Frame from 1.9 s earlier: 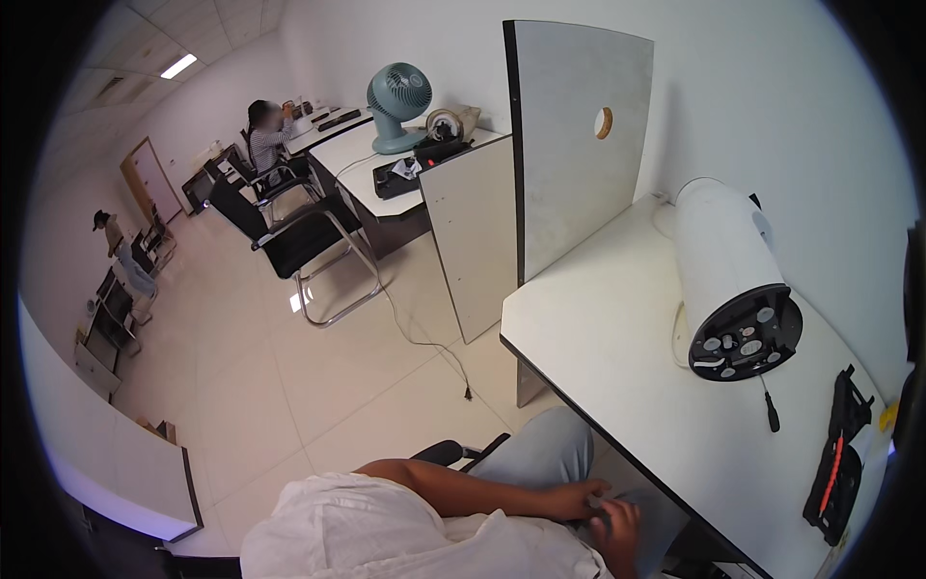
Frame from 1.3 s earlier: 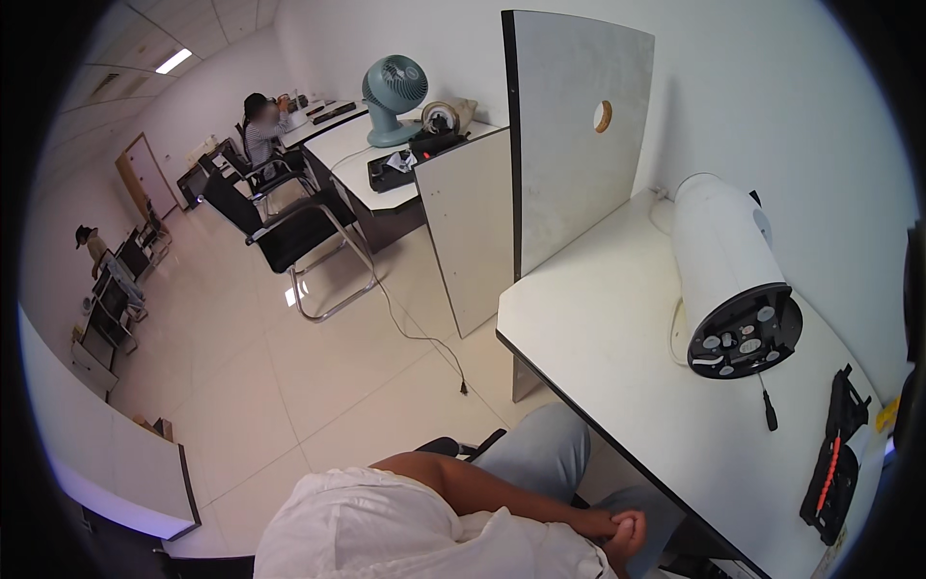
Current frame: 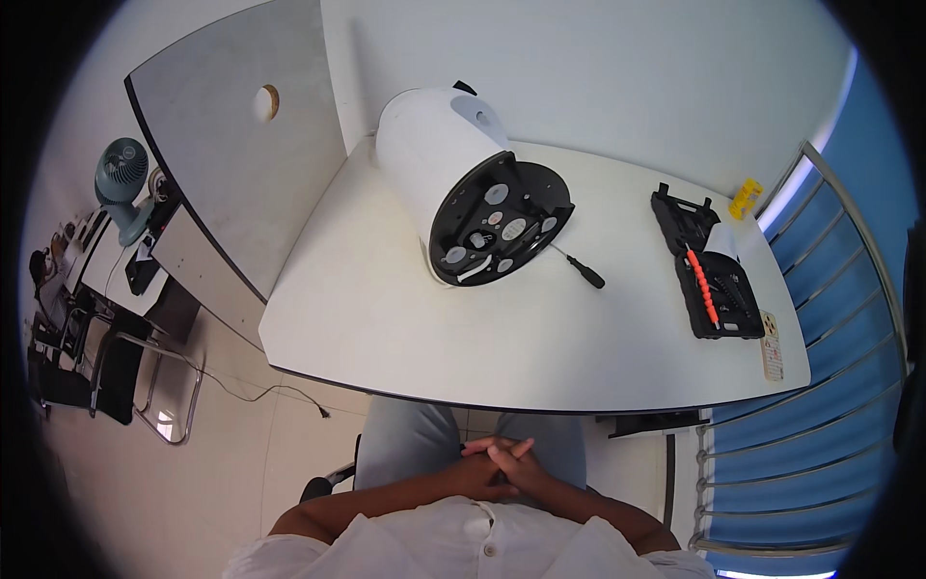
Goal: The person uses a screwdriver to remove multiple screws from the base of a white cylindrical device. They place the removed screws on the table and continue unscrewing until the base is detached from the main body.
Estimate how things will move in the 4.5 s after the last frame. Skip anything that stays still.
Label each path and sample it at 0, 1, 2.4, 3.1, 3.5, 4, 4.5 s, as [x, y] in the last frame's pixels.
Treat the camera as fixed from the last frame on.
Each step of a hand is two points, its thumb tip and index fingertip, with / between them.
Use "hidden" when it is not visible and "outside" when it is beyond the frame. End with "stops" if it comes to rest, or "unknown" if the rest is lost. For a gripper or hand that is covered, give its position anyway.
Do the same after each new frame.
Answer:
left hand: [514, 495]/[527, 441] [514, 501]/[528, 449] [511, 498]/[534, 465] [494, 529]/[540, 482] [540, 526]/[588, 512] [526, 494]/[573, 471] [530, 500]/[572, 475]
right hand: [490, 445]/[467, 448] [492, 432]/[463, 442] [498, 432]/[468, 450] [523, 453]/[492, 416] [520, 467]/[491, 416] [528, 398]/[508, 392] [517, 420]/[486, 413]

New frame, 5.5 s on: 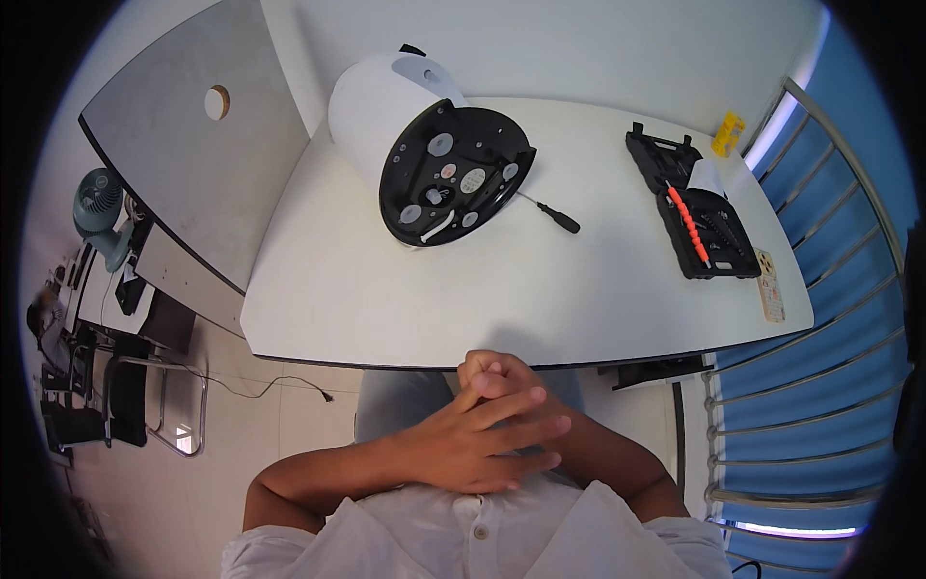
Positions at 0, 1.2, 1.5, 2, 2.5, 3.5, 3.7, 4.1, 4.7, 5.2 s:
white cylindrical appliance with black base: [421, 145] [435, 136] [435, 138] [433, 146] [438, 148] [446, 151] [446, 152] [446, 150] [403, 145] [426, 144]
black-handled screwdriver: [550, 213] [579, 198] [578, 151] [546, 171] [538, 177] [539, 175] [539, 174] [540, 172] [540, 177] [528, 172]
translucent suction-cup foot with screw: [440, 143] [499, 130] [489, 139] [462, 151] [473, 153] [459, 152] [457, 152] [463, 153] [495, 154] [477, 158]
translucent suction-cup foot with screw: [409, 214] [465, 201] [466, 211] [458, 221] [463, 222] [456, 223] [455, 223] [459, 223] stops
left hand: [517, 479]/[552, 460] [489, 81]/[467, 89] [469, 88]/[446, 96] [443, 92]/[416, 108] [454, 96]/[428, 109] [448, 92]/[430, 109] [446, 92]/[432, 109] [449, 94]/[429, 109] [475, 103]/[449, 110] [461, 102]/[433, 110]
right hand: [468, 378]/[482, 395] [590, 212]/[595, 208] [582, 175]/[584, 167] [564, 201]/[557, 179] [560, 205]/[553, 184] [549, 202]/[545, 180] [548, 202]/[546, 180] [549, 200]/[545, 170] [562, 197]/[562, 185] [540, 182]/[556, 190]

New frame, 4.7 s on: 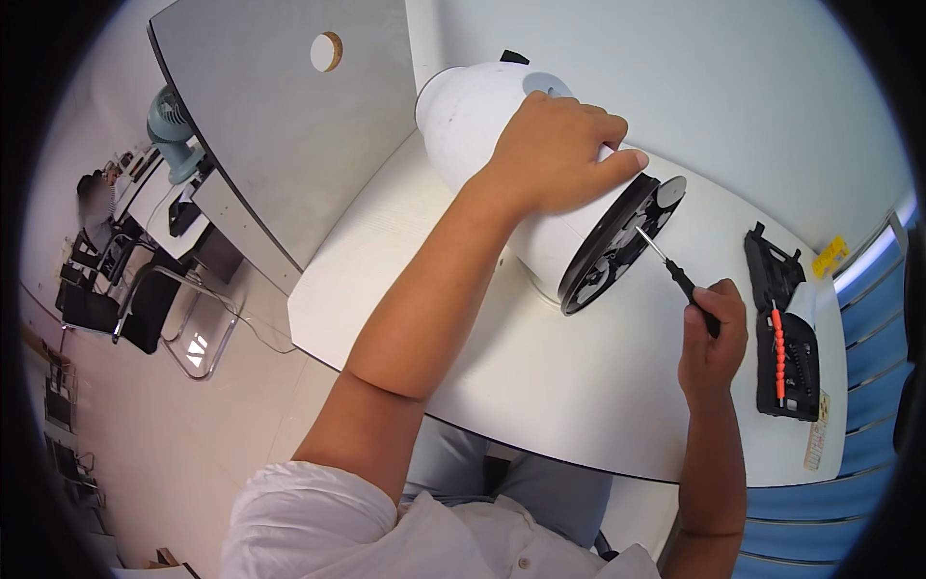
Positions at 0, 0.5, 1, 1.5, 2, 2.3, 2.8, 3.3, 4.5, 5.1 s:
white cylindrical appliance with black base: [540, 181] [567, 191] [580, 198] stops
black-handled screwdriver: [680, 278] [667, 270] [670, 269] [673, 257] stops
translucent suction-cup foot with screw: [635, 227] [620, 225] [614, 219] stops
left hand: [638, 164]/[601, 157] [624, 156]/[584, 151] [621, 151]/[578, 148] [625, 150]/[586, 150] [635, 150]/[599, 156] stops
right hand: [691, 305]/[697, 294] [677, 283]/[688, 295] [669, 289]/[692, 289] [683, 274]/[694, 290] [671, 269]/[676, 281] [674, 270]/[688, 269] [674, 268]/[688, 278] [670, 271]/[691, 271] [662, 275]/[678, 272] [675, 274]/[678, 284]

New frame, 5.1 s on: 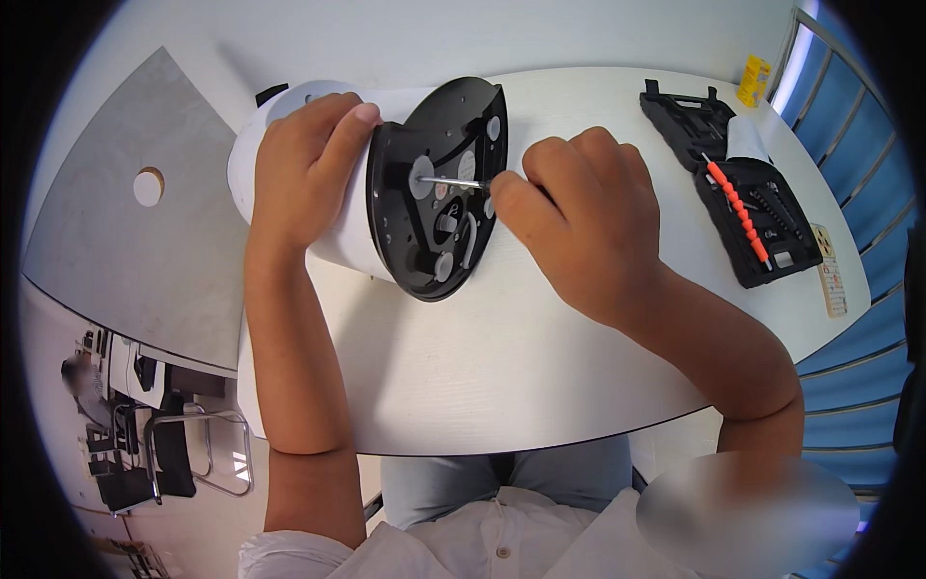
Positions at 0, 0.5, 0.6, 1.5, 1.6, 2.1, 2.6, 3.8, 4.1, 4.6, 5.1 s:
white cylindrical appliance with black base: [369, 184] [368, 183] [367, 184] [351, 183] [349, 183] [340, 183] [334, 186] [345, 188] [347, 189] [351, 187] [354, 174]
black-handled screwdriver: [491, 185] [493, 188] [493, 187] [522, 193] [506, 194] [463, 191] [457, 201] [608, 158] [627, 155] [601, 126] [517, 222]
translucent suction-cup foot with screw: [421, 177] [422, 177] [423, 177] [423, 177] [423, 177] [425, 173] [426, 175] hidden hidden hidden [628, 165]
translucent suction-cup foot with screw: [443, 266] [444, 266] [445, 265] [442, 266] [442, 268] [443, 267] hidden [441, 267] [440, 266] [445, 265] [434, 235]
left hand: [370, 107]/[363, 132] [373, 105]/[358, 136] [373, 105]/[357, 137] [377, 109]/[362, 138] [379, 109]/[364, 138] [387, 113]/[373, 136] [382, 110]/[357, 142] [378, 108]/[361, 135] [376, 108]/[362, 138] [373, 108]/[363, 135] [324, 93]/[325, 119]
right hand: [522, 200]/[521, 212] [516, 196]/[514, 201] [515, 189]/[511, 196] [486, 219]/[499, 173] [461, 221]/[470, 158] [431, 207]/[443, 162] [436, 210]/[441, 160] [607, 169]/[607, 160] [622, 165]/[625, 156] [605, 144]/[602, 133] [527, 234]/[528, 225]

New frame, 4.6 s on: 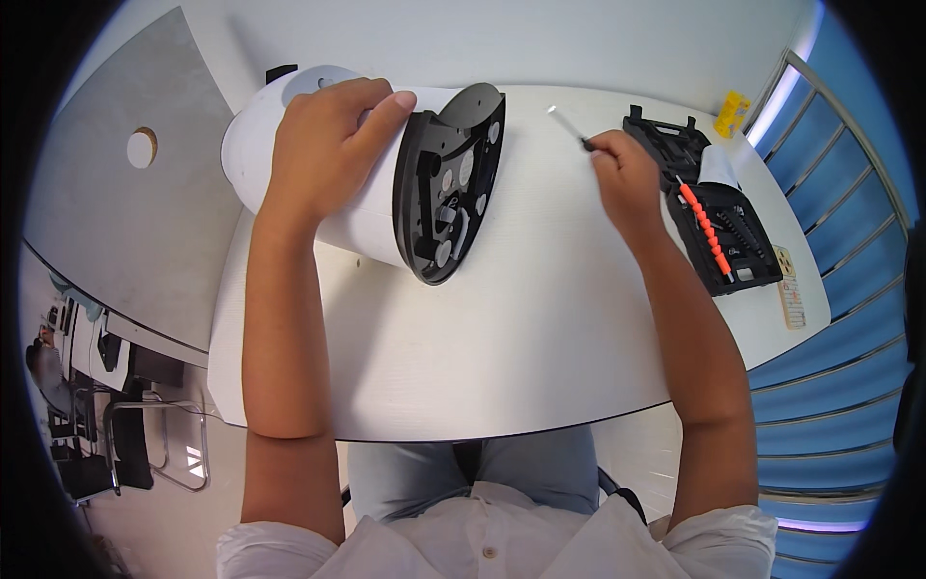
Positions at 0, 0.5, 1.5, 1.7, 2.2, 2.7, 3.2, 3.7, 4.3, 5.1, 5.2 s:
black-handled screwdriver: [587, 143] [505, 222] [473, 240] [480, 250] [470, 250] [470, 255] [461, 264] [464, 265] [465, 262] stops
translucent suction-cup foot with screw: [443, 253] [431, 226] [423, 232] [428, 241] [413, 239] [410, 243] [415, 251] stops
left hand: [398, 99]/[377, 123] [351, 78]/[340, 103] [348, 79]/[343, 101] [366, 90]/[350, 113] [323, 82]/[324, 102] [313, 95]/[317, 112] [328, 93]/[328, 115] [316, 106]/[320, 122] [313, 112]/[318, 129] [315, 110]/[321, 123] [312, 109]/[320, 122]
right hand: [589, 160]/[587, 149] [513, 234]/[515, 226] [491, 251]/[494, 245] [493, 260]/[500, 252] [478, 261]/[482, 256] [486, 262]/[493, 273] [480, 279]/[490, 275] [475, 271]/[488, 276] [479, 275]/[491, 269] [480, 271]/[494, 259] [481, 271]/[494, 257]

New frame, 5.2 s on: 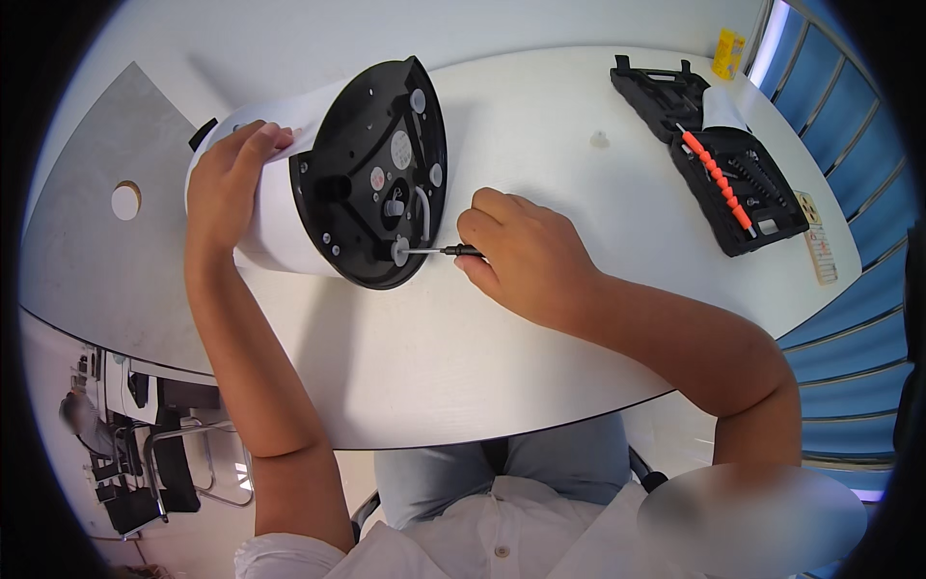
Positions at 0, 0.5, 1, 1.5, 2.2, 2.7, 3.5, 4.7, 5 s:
black-handled screwdriver: [454, 250] [457, 245] [457, 245] [447, 248] [466, 226] [436, 243] [621, 102] [471, 114] [464, 114]
translucent suction-cup foot with screw: [399, 250] [401, 248] [402, 250] [402, 250] [402, 250] [412, 250] [610, 113] hidden hidden
right hand: [467, 260]/[478, 243] [467, 258]/[480, 246] [471, 257]/[476, 238] [471, 249]/[470, 249] [465, 239]/[461, 221] [420, 263]/[423, 236] [606, 114]/[612, 107] [474, 119]/[497, 131] [478, 122]/[496, 127]

